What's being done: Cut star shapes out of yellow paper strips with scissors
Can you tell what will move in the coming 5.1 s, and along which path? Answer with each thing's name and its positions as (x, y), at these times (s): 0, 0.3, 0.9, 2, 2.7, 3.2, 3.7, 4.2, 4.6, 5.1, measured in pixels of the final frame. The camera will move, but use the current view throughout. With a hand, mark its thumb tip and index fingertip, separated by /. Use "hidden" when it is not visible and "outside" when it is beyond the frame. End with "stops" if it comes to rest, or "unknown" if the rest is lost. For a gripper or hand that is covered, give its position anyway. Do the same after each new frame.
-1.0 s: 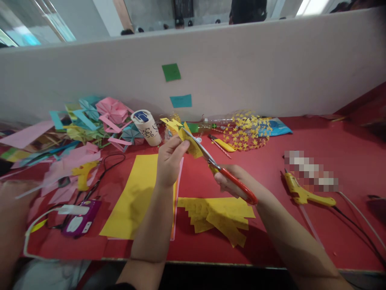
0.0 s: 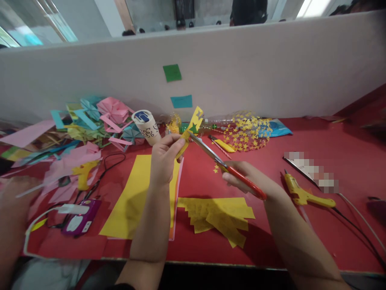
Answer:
yellow paper strip with star cutouts: (191, 130) (192, 132) (190, 126) (188, 139) (187, 138) (187, 138) (188, 140) (188, 140) (189, 141) (188, 130)
left hand: (185, 140)/(187, 143) (182, 142)/(184, 147) (197, 144)/(194, 145) (185, 139)/(188, 146) (184, 139)/(188, 144) (184, 139)/(188, 144) (185, 140)/(188, 148) (185, 141)/(188, 148) (182, 139)/(186, 147) (186, 141)/(190, 149)

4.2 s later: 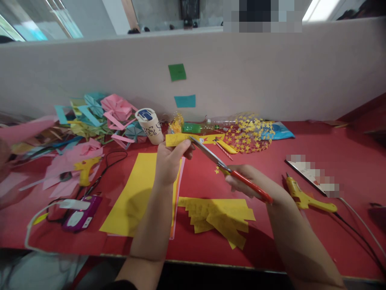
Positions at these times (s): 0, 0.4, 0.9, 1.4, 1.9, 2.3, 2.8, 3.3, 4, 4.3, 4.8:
red-handled scissors: (229, 170) (229, 169) (223, 167) (219, 169) (219, 169) (220, 169) (221, 168) (220, 171) (225, 170) stops
yellow paper strip with star cutouts: (193, 139) (193, 140) (193, 130) (192, 130) (192, 130) (192, 130) (191, 131) (177, 132) (179, 133) stops
left hand: (190, 141)/(192, 147) (187, 139)/(190, 146) (191, 140)/(194, 148) (190, 140)/(194, 148) (190, 140)/(194, 149) (190, 140)/(193, 147) (189, 136)/(190, 141) (182, 135)/(183, 138) (186, 138)/(187, 143) (187, 140)/(186, 147) (186, 140)/(185, 149)
right hand: (217, 179)/(232, 183) (219, 180)/(236, 183) (214, 177)/(229, 183) (208, 175)/(221, 184) (206, 177)/(221, 185) (209, 177)/(222, 184) (210, 175)/(224, 183) (210, 180)/(227, 184) (215, 180)/(230, 185) (216, 180)/(232, 184) (215, 180)/(233, 183)

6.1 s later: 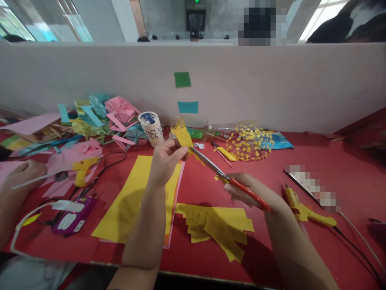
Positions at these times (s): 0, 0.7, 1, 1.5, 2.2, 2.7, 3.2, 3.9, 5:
red-handled scissors: (227, 178) (225, 177) (221, 176) (220, 176) (222, 177) (224, 178) (227, 177) stops
yellow paper strip with star cutouts: (186, 140) (184, 142) (185, 142) (184, 141) (185, 141) (184, 142) (186, 136) (189, 137) (197, 135)

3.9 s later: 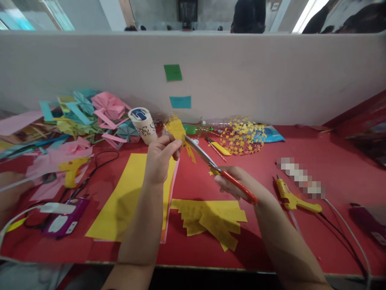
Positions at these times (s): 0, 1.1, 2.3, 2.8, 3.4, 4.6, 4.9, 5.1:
yellow paper strip with star cutouts: (179, 133) (187, 131) (187, 137) (187, 137) (186, 135) (182, 135) stops

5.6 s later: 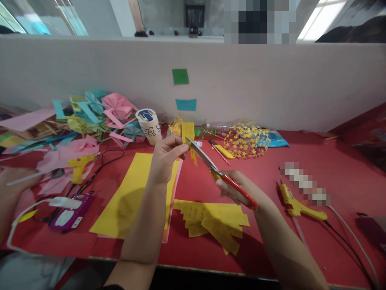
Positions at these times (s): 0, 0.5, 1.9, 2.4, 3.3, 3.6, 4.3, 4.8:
left hand: (188, 146)/(183, 152) (183, 141)/(184, 145) (185, 141)/(186, 147) (187, 143)/(189, 147) (186, 146)/(187, 152) (186, 147)/(186, 153) (185, 150)/(182, 160) (185, 151)/(182, 160)
right hand: (209, 184)/(224, 189) (210, 183)/(226, 187) (210, 182)/(226, 187) (212, 182)/(226, 189) (212, 184)/(229, 189) (213, 184)/(229, 189) (215, 187)/(233, 191) (216, 188)/(233, 191)

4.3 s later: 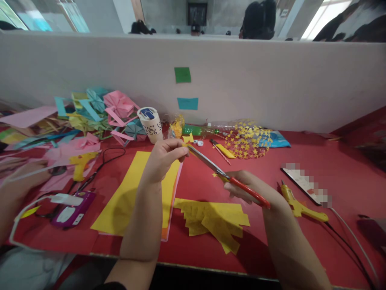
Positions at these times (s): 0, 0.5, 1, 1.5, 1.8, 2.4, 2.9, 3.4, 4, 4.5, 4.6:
red-handled scissors: (227, 177) (227, 177) (227, 175) (224, 176) (222, 176) (222, 175) (244, 151) (277, 140) (283, 138) (274, 140) (273, 141)
yellow paper strip with star cutouts: (188, 139) (188, 141) (197, 145) (201, 145) (199, 142) (199, 141) (239, 153) stops
small yellow paper star: hidden hidden hidden hidden hidden hidden (204, 151) (215, 162) hidden hidden hidden
left hand: (187, 149)/(183, 158) (187, 150)/(184, 159) (186, 145)/(185, 150) (190, 148)/(186, 151) (189, 147)/(185, 150) (188, 146)/(185, 150) (205, 152)/(202, 157) (215, 163)/(213, 167) (214, 168)/(211, 169) (217, 169)/(215, 169) (223, 165)/(221, 164)
right hand: (217, 187)/(235, 191) (217, 188)/(235, 191) (215, 185)/(233, 189) (216, 186)/(228, 190) (211, 183)/(229, 191) (210, 186)/(228, 190) (226, 163)/(233, 169) (254, 152)/(258, 154) (260, 152)/(265, 155) (252, 155)/(259, 156) (253, 155)/(258, 156)

